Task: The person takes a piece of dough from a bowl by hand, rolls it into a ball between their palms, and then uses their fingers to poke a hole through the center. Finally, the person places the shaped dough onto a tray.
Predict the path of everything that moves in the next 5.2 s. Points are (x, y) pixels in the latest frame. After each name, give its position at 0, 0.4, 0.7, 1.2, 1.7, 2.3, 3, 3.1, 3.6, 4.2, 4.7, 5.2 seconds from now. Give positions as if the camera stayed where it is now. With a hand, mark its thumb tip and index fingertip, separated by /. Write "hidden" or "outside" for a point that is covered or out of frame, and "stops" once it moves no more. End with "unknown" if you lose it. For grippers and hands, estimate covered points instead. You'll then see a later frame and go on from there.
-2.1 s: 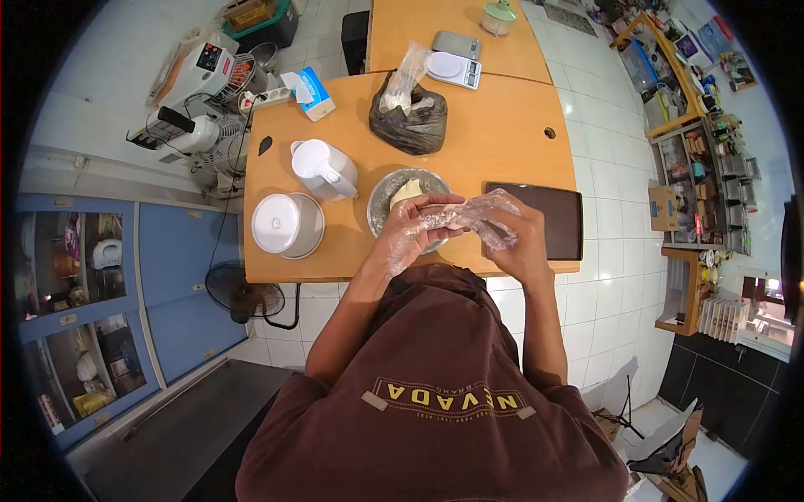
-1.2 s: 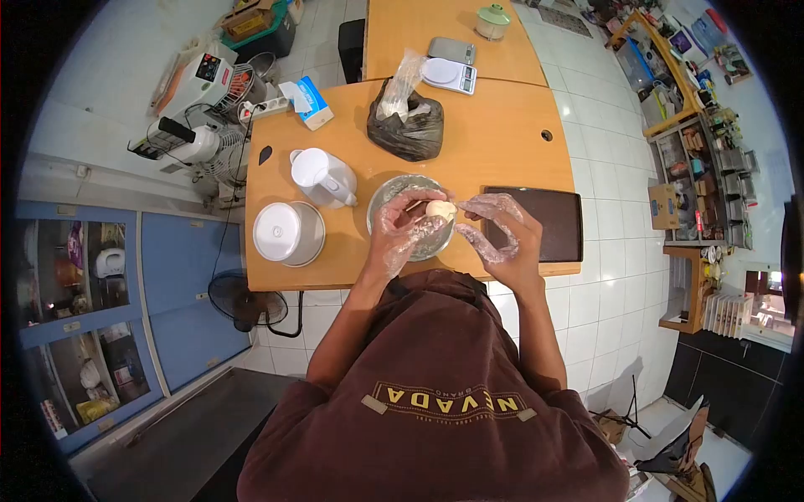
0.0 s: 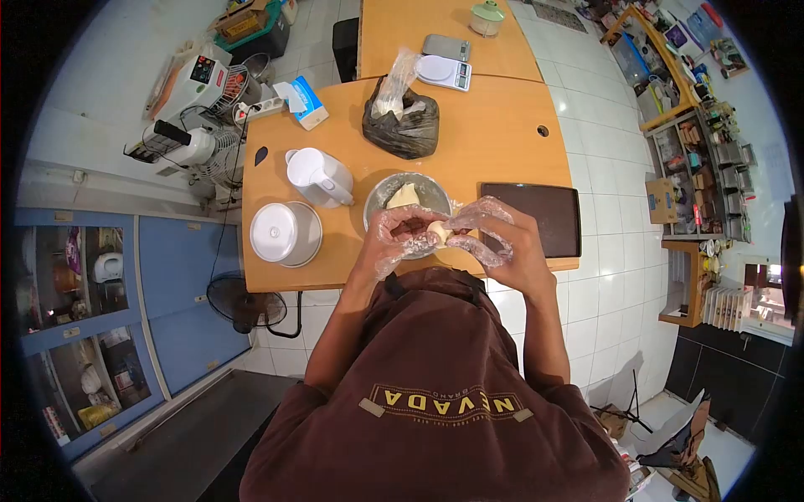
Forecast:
small pale dough ball: (438, 232) (440, 232) (443, 229) (444, 221) (444, 220) (442, 210) stops
left hand: (433, 242)/(437, 219) (437, 239)/(442, 218) (440, 237)/(446, 213) (445, 237)/(447, 203) (428, 219)/(442, 205) (434, 223)/(438, 196) (427, 218)/(428, 202) (426, 218)/(427, 202) (431, 221)/(439, 202) (431, 215)/(436, 196) (430, 220)/(434, 199) (432, 213)/(439, 202)
right hand: (461, 250)/(454, 223) (463, 249)/(456, 224) (466, 241)/(462, 221) (463, 234)/(465, 216) (461, 237)/(457, 210) (456, 224)/(460, 210) (457, 232)/(454, 211) (457, 233)/(454, 212) (462, 230)/(456, 207) (454, 229)/(453, 206) (456, 224)/(453, 202) (462, 223)/(460, 210)

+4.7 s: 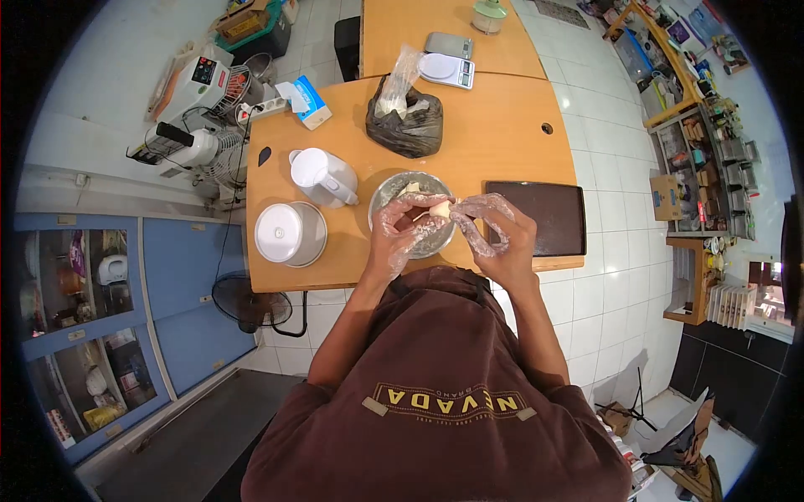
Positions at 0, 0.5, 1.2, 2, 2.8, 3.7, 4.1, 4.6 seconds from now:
small pale dough ball: (441, 211) (445, 214) (447, 207) (434, 219) (420, 236) (436, 233) (429, 236) (439, 239)
left hand: (436, 221)/(440, 200) (438, 213)/(445, 203) (440, 213)/(444, 198) (391, 181)/(442, 174) (371, 174)/(444, 145) (383, 180)/(449, 150) (379, 176)/(428, 140) (397, 171)/(432, 143)
right hand: (462, 225)/(460, 203) (468, 224)/(466, 211) (467, 222)/(467, 201) (446, 221)/(448, 213) (431, 230)/(481, 159) (416, 234)/(442, 162) (411, 244)/(417, 173) (484, 241)/(438, 163)

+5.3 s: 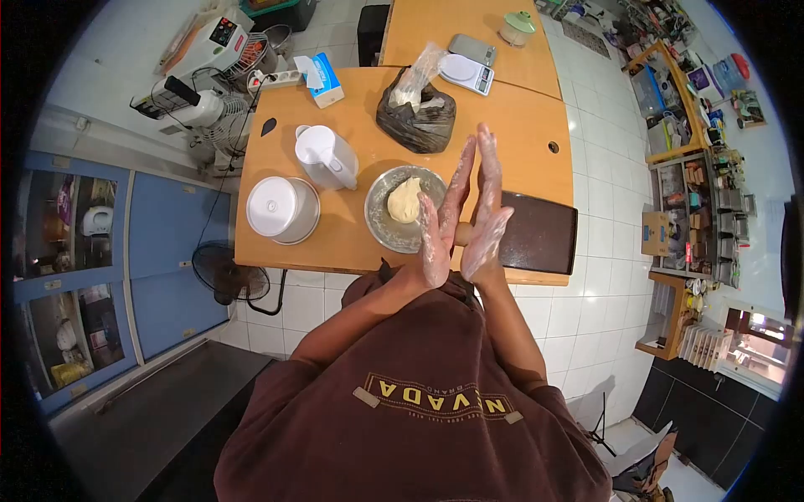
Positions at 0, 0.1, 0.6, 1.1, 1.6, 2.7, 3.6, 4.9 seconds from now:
small pale dough ball: (464, 233) (458, 232) (453, 234) (449, 237) (459, 241) (472, 234) (442, 221) (447, 222)
left hand: (418, 193)/(469, 148) (415, 189)/(462, 138) (388, 204)/(435, 117) (380, 181)/(442, 119) (414, 212)/(458, 143) (422, 208)/(477, 156) (406, 159)/(469, 140) (408, 172)/(464, 162)
right hand: (504, 216)/(476, 135) (514, 225)/(483, 140) (488, 244)/(482, 159) (454, 253)/(462, 172) (443, 247)/(467, 157) (492, 220)/(502, 131) (451, 239)/(462, 193) (447, 236)/(450, 210)

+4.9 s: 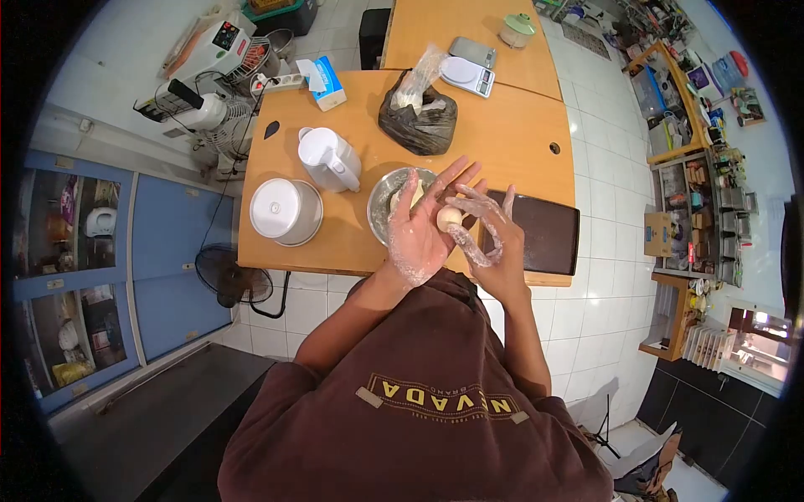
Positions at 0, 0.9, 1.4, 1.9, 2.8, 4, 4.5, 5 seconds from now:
small pale dough ball: (448, 220) (438, 248) (443, 246) (444, 238) (436, 233) (427, 223) stops
left hand: (410, 170)/(465, 161) (424, 181)/(486, 184) (431, 182)/(491, 196) (425, 173)/(480, 175) (399, 179)/(453, 156) (400, 175)/(439, 162) stops
right hand: (449, 233)/(452, 207) (463, 249)/(457, 239) (466, 247)/(461, 240) (472, 243)/(469, 227) (454, 236)/(456, 224) (445, 236)/(448, 216) (445, 233)/(445, 218) (438, 236)/(443, 212)

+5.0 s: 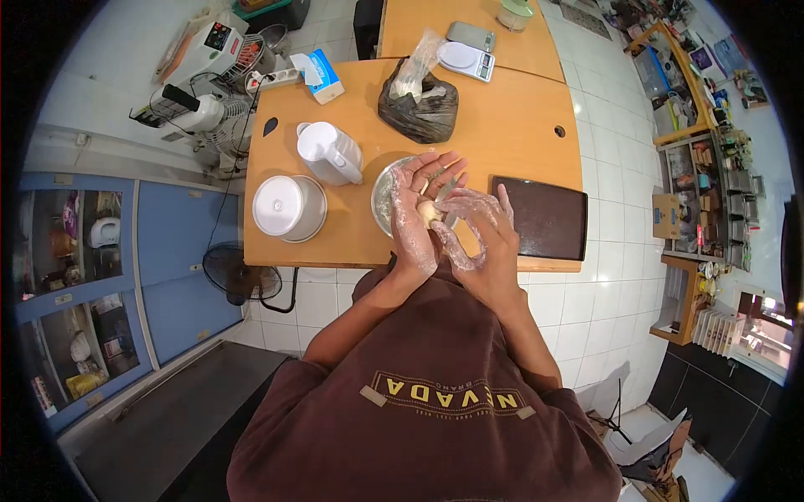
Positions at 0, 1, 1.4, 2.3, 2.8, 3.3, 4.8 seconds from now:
left hand: (395, 170)/(433, 155) (399, 168)/(430, 153) (405, 163)/(445, 157) (413, 176)/(453, 172) (412, 177)/(452, 176) (411, 171)/(450, 169) (387, 179)/(427, 161)
right hand: (441, 231)/(445, 206) (445, 228)/(449, 208) (451, 233)/(450, 208) (463, 244)/(449, 217) (457, 241)/(451, 219) (451, 228)/(445, 213) (438, 228)/(441, 208)

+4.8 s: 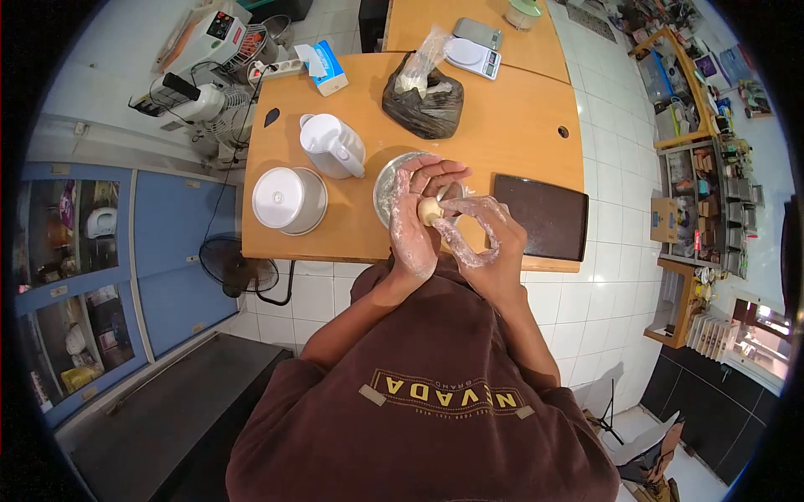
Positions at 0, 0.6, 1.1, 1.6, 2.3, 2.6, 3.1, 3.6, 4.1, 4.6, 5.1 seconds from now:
left hand: (398, 175)/(438, 158) (394, 188)/(434, 167) (415, 170)/(458, 169) (415, 167)/(454, 169) (417, 173)/(451, 163) (415, 168)/(451, 163) (425, 166)/(463, 167) (423, 165)/(464, 167) (421, 166)/(462, 169) (418, 166)/(460, 167) (415, 167)/(471, 161)
right hand: (447, 227)/(451, 206) (446, 231)/(449, 211) (457, 234)/(453, 213) (454, 227)/(455, 205) (458, 223)/(457, 206) (456, 222)/(458, 205) (471, 232)/(464, 202) (469, 234)/(460, 204) (464, 231)/(460, 205) (469, 227)/(474, 197) (457, 237)/(460, 214)

